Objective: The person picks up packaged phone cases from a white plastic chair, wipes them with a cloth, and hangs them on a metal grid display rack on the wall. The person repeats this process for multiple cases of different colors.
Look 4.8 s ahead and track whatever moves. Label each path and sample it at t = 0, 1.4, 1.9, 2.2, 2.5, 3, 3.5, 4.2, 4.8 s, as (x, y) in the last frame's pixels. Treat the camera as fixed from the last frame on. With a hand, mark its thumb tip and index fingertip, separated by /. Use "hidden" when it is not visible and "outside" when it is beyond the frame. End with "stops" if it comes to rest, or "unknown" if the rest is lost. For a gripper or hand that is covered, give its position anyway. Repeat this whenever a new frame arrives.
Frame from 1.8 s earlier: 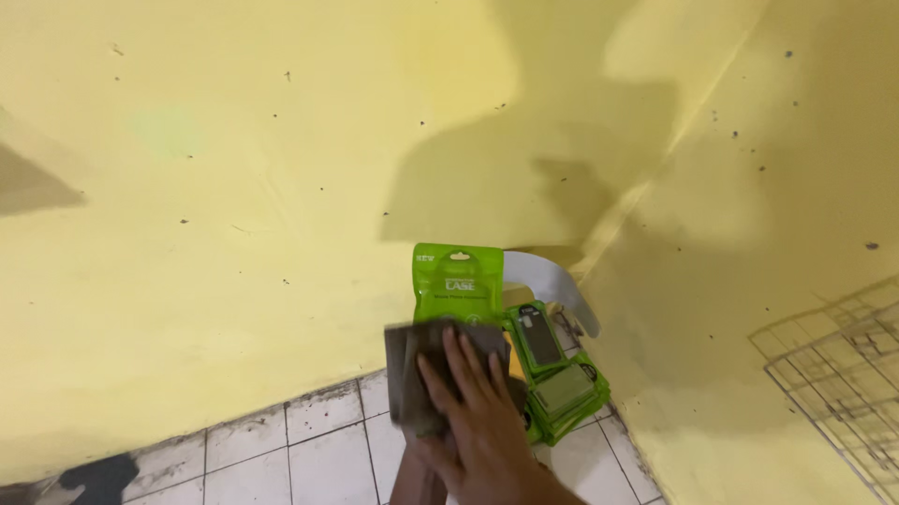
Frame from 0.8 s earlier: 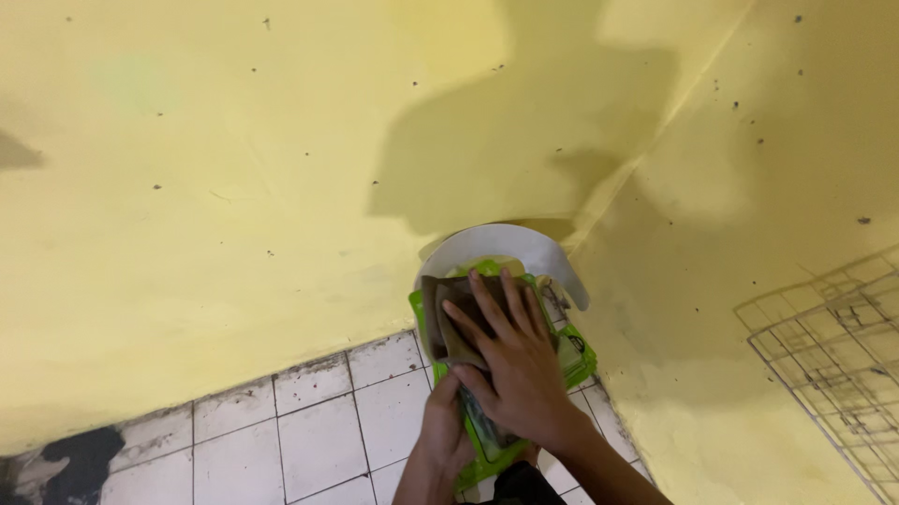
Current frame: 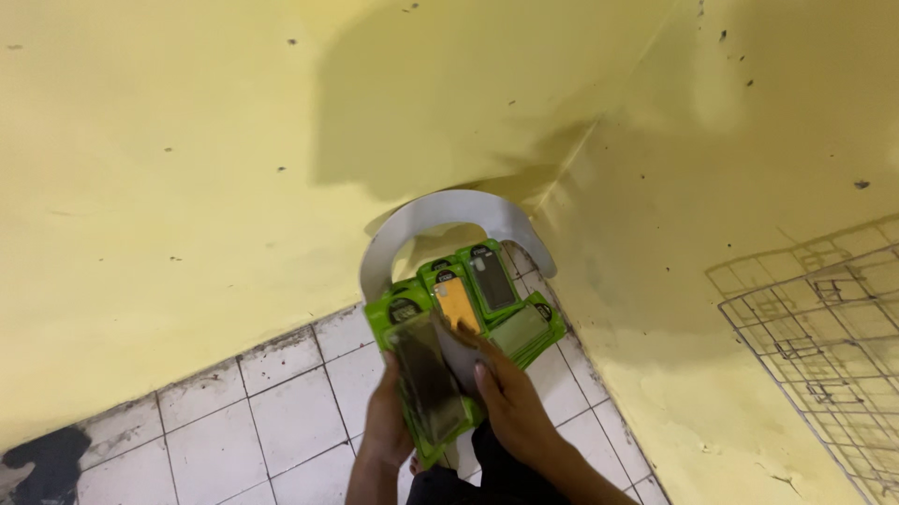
gray-brown wiping cloth: (458, 353) (466, 308) (482, 323) stops
translucent gray phone case in green package: (424, 373) (445, 389) (368, 498) outside outside outside hidden hidden hidden
left hand: (386, 355)/(427, 345) (402, 373)/(427, 365) outside outside outside outside unknown
right hand: (472, 369)/(453, 333) (453, 324)/(447, 333) (347, 443)/(345, 442) outside outside outside unknown

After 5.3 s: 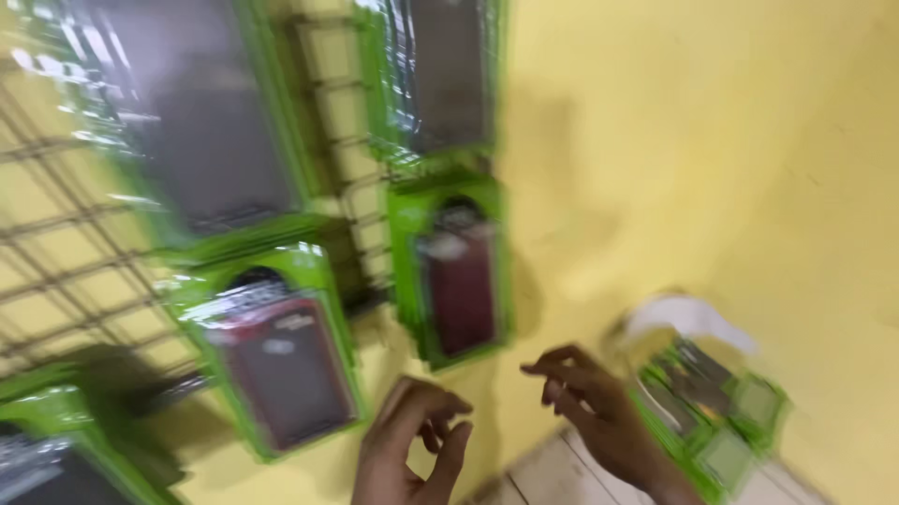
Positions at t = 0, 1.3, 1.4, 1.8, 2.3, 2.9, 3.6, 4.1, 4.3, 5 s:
gray-brown wiping cloth: (697, 384) (697, 384) (697, 384) (697, 384) (697, 384) (722, 388) (846, 375) (885, 337) outside outside
black phone case in green package: (707, 365) (707, 365) (707, 365) (752, 367) (755, 352) (765, 460) (824, 388) outside (833, 372) outside
left hand: (458, 427)/(461, 411) (752, 469)/(745, 469) (756, 464)/(747, 463) outside (771, 489)/(743, 488) outside (756, 445)/(767, 432) (825, 428)/(785, 412) (773, 407)/(763, 394) (827, 430)/(807, 400)
right hand: (554, 389)/(537, 380) outside (815, 492)/(810, 494) (742, 440)/(746, 413) (752, 433)/(747, 408) (719, 459)/(713, 452) (811, 469)/(784, 430) (845, 396)/(815, 363) (875, 463)/(834, 427) (872, 387)/(842, 348)

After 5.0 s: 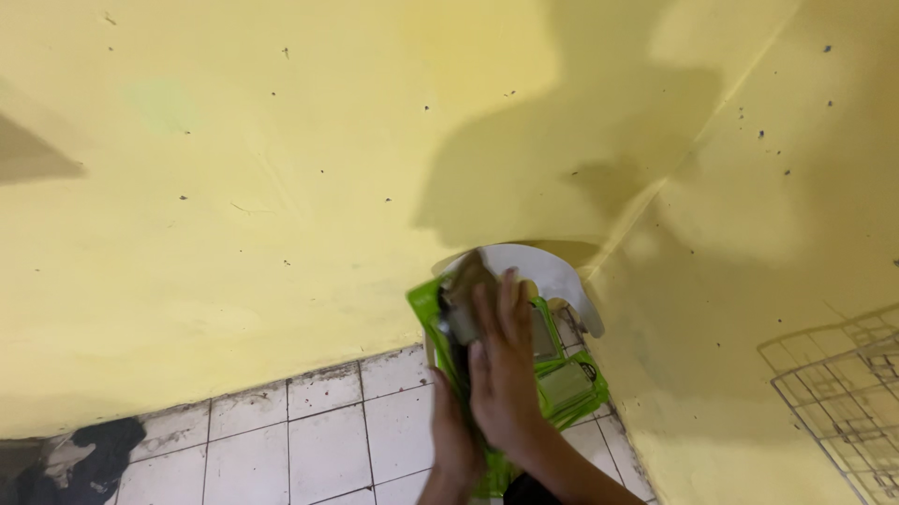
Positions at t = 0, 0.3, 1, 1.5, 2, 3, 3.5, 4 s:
gray-brown wiping cloth: (472, 295) (457, 346) (449, 410) (453, 394) (467, 344) (522, 322) (507, 324) (499, 343)
black phone case in green package: (458, 358) (435, 335) (472, 335) (473, 347) (475, 354) (499, 398) (485, 390) (450, 465)
left hand: (428, 369)/(466, 333) (401, 350)/(432, 325) (447, 319)/(437, 277) (396, 331)/(472, 326) (415, 347)/(473, 326) (464, 393)/(486, 373) (449, 389)/(460, 364) (419, 485)/(386, 476)
right hand: (468, 342)/(466, 289) (446, 405)/(429, 355) (428, 461)/(421, 418) (419, 451)/(404, 402) (430, 402)/(429, 342) (520, 331)/(519, 322) (521, 349)/(517, 353) (446, 414)/(431, 418)

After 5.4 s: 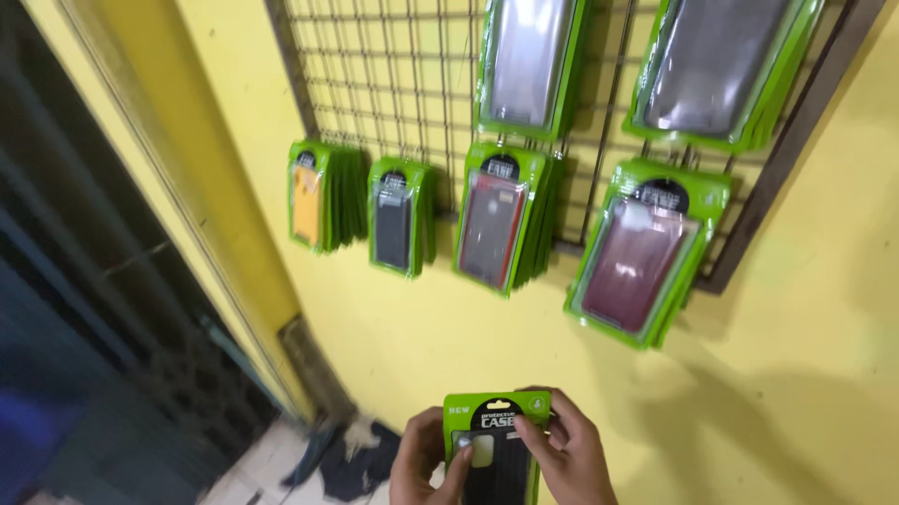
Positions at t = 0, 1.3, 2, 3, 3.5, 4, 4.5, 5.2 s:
black phone case in green package: (496, 463) (598, 32) (531, 20) hidden hidden hidden hidden hidden
left hand: (467, 447)/(447, 410) outside (597, 285)/(609, 266) outside outside outside outside outside
right hand: (520, 422)/(519, 394) outside (693, 289)/(690, 282) outside outside outside outside outside

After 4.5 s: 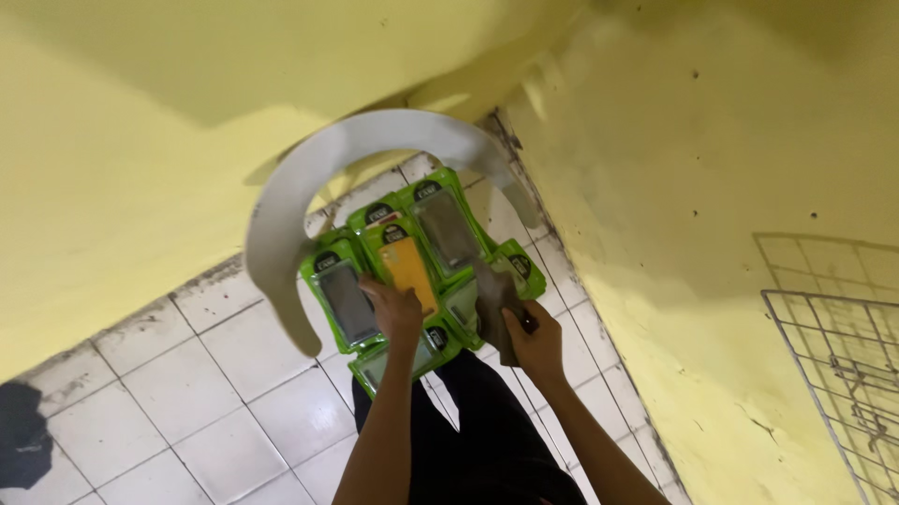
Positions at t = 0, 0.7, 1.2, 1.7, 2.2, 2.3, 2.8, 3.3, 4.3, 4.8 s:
gray-brown wiping cloth: (499, 309) (259, 410) (295, 478) outside outside outside outside outside outside (351, 372)
orange phone case in green package: (405, 271) (330, 401) (225, 419) (141, 411) (197, 466) (175, 462) outside (204, 399) (286, 419) (376, 369)
left hand: (411, 289)/(365, 274) (257, 393)/(331, 350) (156, 423)/(226, 375) (41, 437)/(128, 370) (158, 483)/(171, 381) (123, 477)/(152, 373) (200, 490)/(290, 423) (136, 412)/(230, 349) (209, 430)/(190, 342) (336, 354)/(369, 329)
right hand: (505, 312)/(512, 309) (268, 446)/(273, 363) (318, 463)/(337, 398) outside outside outside outside/(128, 489) outside outside/(362, 418) (371, 420)/(358, 367)

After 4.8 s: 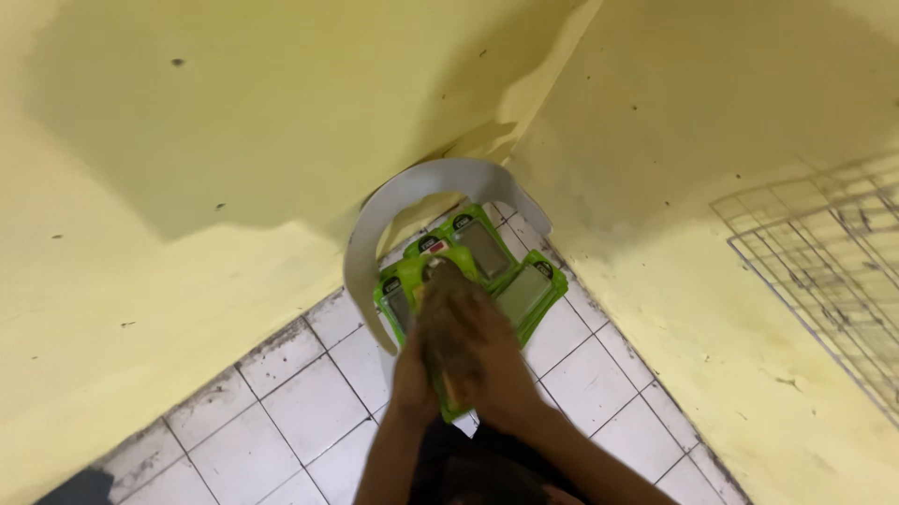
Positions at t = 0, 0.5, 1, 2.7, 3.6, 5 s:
gray-brown wiping cloth: (449, 309) (457, 265) (454, 286) hidden hidden (410, 416)
orange phone case in green package: (447, 337) (450, 361) (446, 394) outside hidden hidden
left hand: (416, 324)/(437, 306) (419, 359)/(433, 345) (412, 398)/(431, 380) outside unknown
right hand: (456, 363)/(446, 316) (464, 281)/(462, 254) (459, 330)/(463, 303) outside unknown

